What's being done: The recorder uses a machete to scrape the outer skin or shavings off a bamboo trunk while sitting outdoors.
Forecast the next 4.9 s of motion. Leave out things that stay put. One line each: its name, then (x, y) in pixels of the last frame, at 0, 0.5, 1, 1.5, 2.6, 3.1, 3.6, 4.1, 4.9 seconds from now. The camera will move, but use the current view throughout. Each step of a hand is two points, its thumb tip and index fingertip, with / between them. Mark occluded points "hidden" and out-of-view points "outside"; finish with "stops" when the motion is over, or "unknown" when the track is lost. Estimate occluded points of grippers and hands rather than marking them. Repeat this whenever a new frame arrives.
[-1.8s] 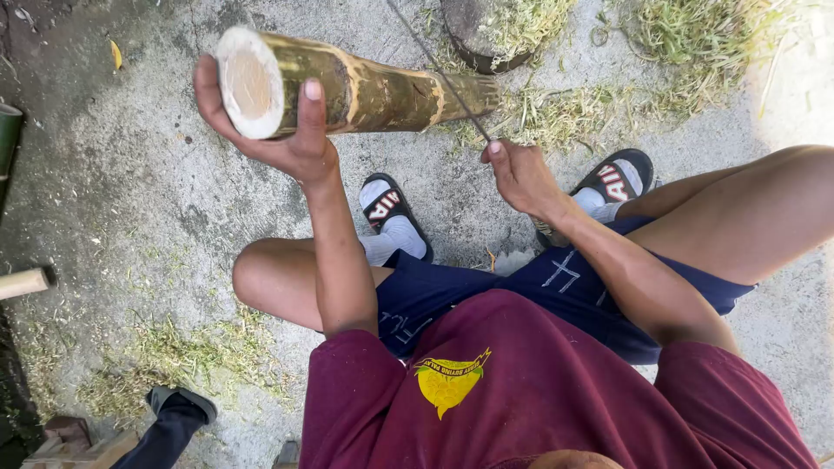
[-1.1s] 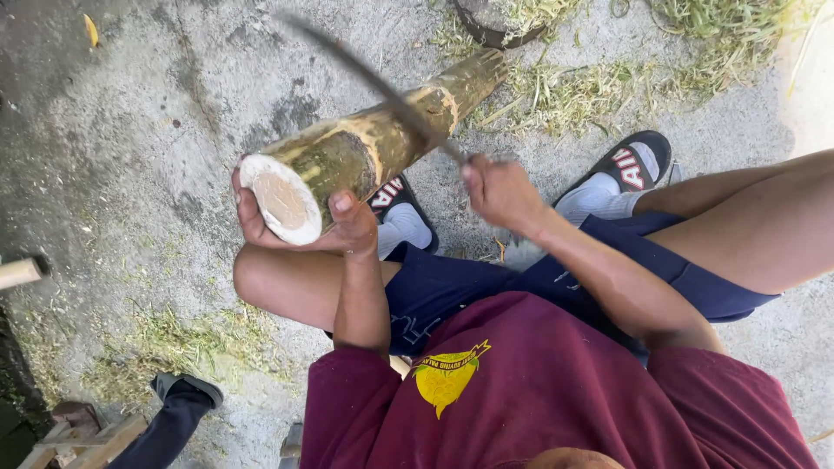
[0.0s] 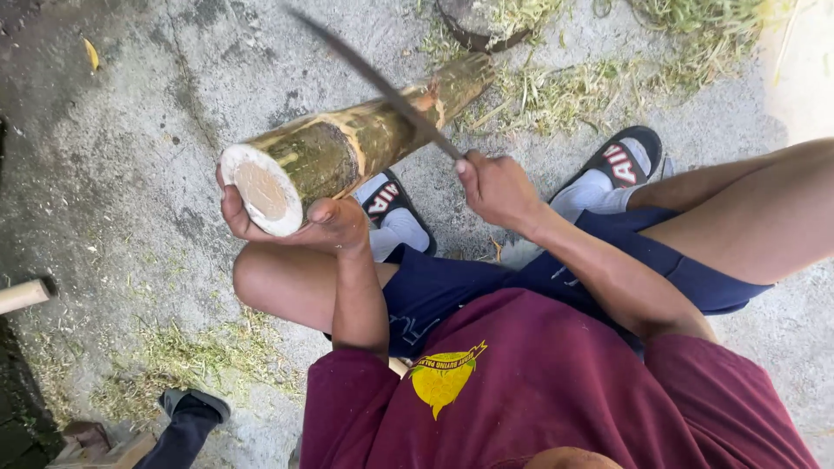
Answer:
thick bamboo trunk: (356, 141) (359, 144) (363, 137) (370, 136) (364, 140) (359, 136) (363, 140) (361, 140) (331, 155)
machete: (384, 86) (352, 114) (376, 72) (402, 80) (362, 114) (393, 79) (368, 106) (398, 73) (413, 28)
left hand: (319, 218)/(231, 192) (316, 213)/(230, 194) (325, 217)/(254, 207) (334, 204)/(221, 188) (318, 190)/(213, 163) (319, 205)/(215, 169) (327, 206)/(218, 163) (325, 193)/(215, 150) (280, 240)/(92, 216)
right hand: (458, 162)/(471, 173) (448, 182)/(457, 182) (452, 159)/(459, 170) (462, 154)/(470, 168) (460, 174)/(467, 174) (464, 156)/(471, 164) (455, 170)/(465, 168) (464, 146)/(473, 154) (473, 109)/(481, 119)

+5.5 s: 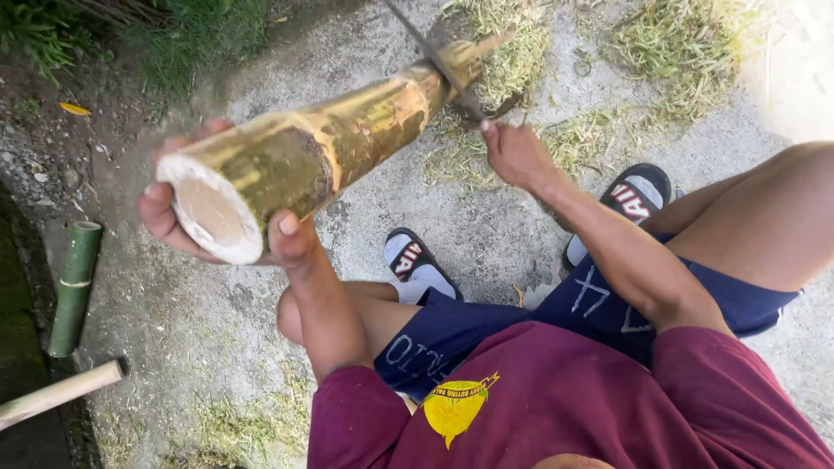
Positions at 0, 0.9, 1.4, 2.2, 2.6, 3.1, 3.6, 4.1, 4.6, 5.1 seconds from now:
thick bamboo trunk: (321, 149) (337, 137) (340, 136) (341, 144) (343, 142) (344, 146) (347, 151) (343, 151) (346, 150) (343, 137)
machete: (438, 60) (313, 104) (349, 74) (379, 79) (379, 71) (331, 102) (321, 116) (326, 110) (373, 86) (402, 64)
left hand: (283, 214)/(146, 183) (270, 202)/(182, 205) (281, 202)/(195, 216) (279, 209)/(201, 219) (286, 219)/(197, 217) (287, 222)/(197, 216) (301, 234)/(208, 224) (299, 232)/(201, 223) (282, 217)/(186, 212) (284, 214)/(195, 213)
right hand: (485, 119)/(492, 150) (434, 185)/(446, 179) (443, 156)/(458, 162) (458, 145)/(472, 155) (455, 145)/(467, 159) (443, 173)/(455, 172) (446, 186)/(457, 186) (445, 186)/(455, 179) (455, 159)/(470, 168) (466, 132)/(481, 146)

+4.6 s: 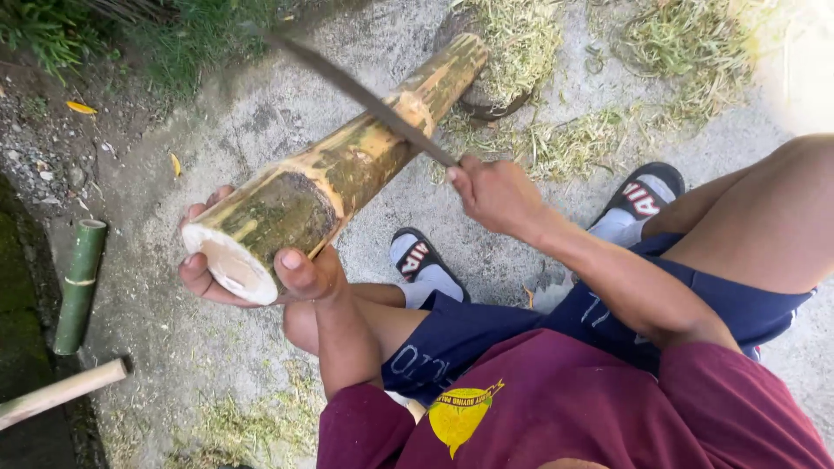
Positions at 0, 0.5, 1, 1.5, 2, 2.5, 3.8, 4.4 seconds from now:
thick bamboo trunk: (336, 172) (332, 159) (331, 165) (337, 164) (336, 165) (351, 164) (338, 173) (327, 174)
machete: (365, 98) (394, 74) (372, 92) (415, 77) (343, 91) (323, 123) (380, 101) (450, 73)
left hand: (272, 245)/(172, 242) (274, 241)/(182, 242) (267, 251)/(175, 245) (284, 256)/(185, 240) (307, 257)/(193, 246) (303, 252)/(214, 245) (211, 231)/(202, 206) (303, 253)/(195, 229)
right hand: (450, 170)/(466, 177) (461, 141)/(477, 155) (454, 166)/(469, 172) (476, 141)/(486, 156) (445, 173)/(457, 175) (446, 195)/(458, 190) (459, 163)/(473, 164) (501, 135)/(513, 155)

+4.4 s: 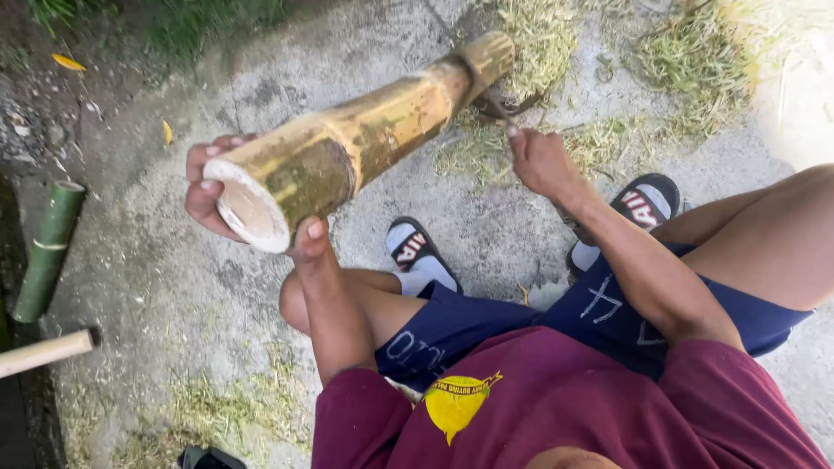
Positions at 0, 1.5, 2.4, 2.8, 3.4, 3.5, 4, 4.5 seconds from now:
machete: (469, 68) (393, 82) (396, 69) (404, 72) (440, 65) (394, 77) (392, 83) (446, 59)
left hand: (320, 224)/(212, 188) (322, 241)/(198, 188) (305, 234)/(184, 184) (301, 232)/(179, 178) (301, 239)/(184, 184) (307, 238)/(187, 185) (292, 223)/(181, 168) (283, 214)/(169, 157)
right hand: (514, 134)/(523, 155) (471, 160)/(480, 167) (470, 148)/(485, 160) (473, 154)/(486, 164) (496, 132)/(507, 150) (477, 156)/(489, 159) (480, 156)/(494, 155) (502, 130)/(514, 138)

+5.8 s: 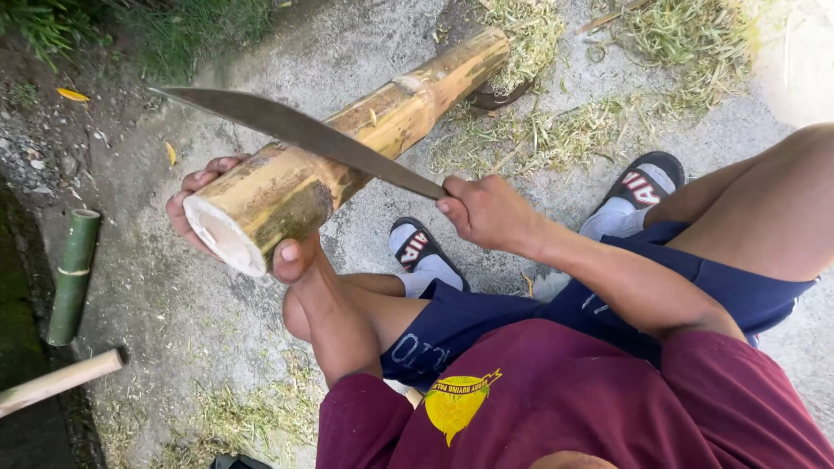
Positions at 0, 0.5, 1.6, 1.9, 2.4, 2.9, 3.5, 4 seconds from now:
machete: (313, 134) (369, 77) (391, 74) (389, 72) (416, 70) (355, 108) (412, 59) (392, 95)
left hand: (287, 244)/(170, 196) (288, 240)/(168, 190) (291, 243)/(173, 197) (287, 240)/(171, 194) (318, 265)/(183, 218) (296, 242)/(154, 195) (306, 240)/(169, 203) (302, 246)/(147, 205)
right hand: (439, 201)/(454, 199) (456, 156)/(468, 171) (470, 148)/(480, 164) (465, 150)/(477, 161) (483, 157)/(492, 178) (465, 180)/(479, 178) (481, 148)/(489, 161) (476, 169)/(488, 171)

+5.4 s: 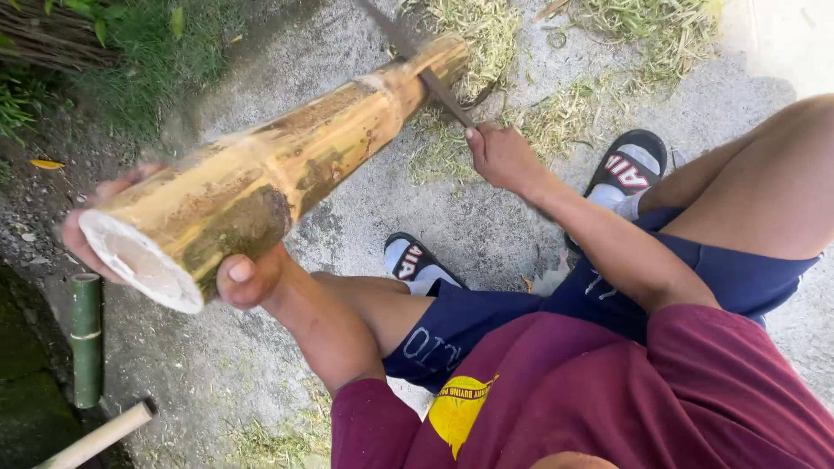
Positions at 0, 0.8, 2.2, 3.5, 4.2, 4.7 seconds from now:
thick bamboo trunk: (276, 169) (302, 155) (324, 165) (322, 160) (321, 162) (314, 169)
machete: (417, 63) (380, 89) (313, 118) (352, 102) (381, 78) (444, 56)
left hand: (229, 245)/(62, 224) (223, 234)/(113, 211) (278, 241)/(166, 232) (275, 243)/(158, 232) (270, 239)/(152, 243) (262, 236)/(143, 239)
right hand: (475, 123)/(484, 147) (460, 158)/(470, 174) (432, 191)/(443, 189) (445, 178)/(459, 172) (448, 163)/(459, 169) (485, 118)/(497, 146)

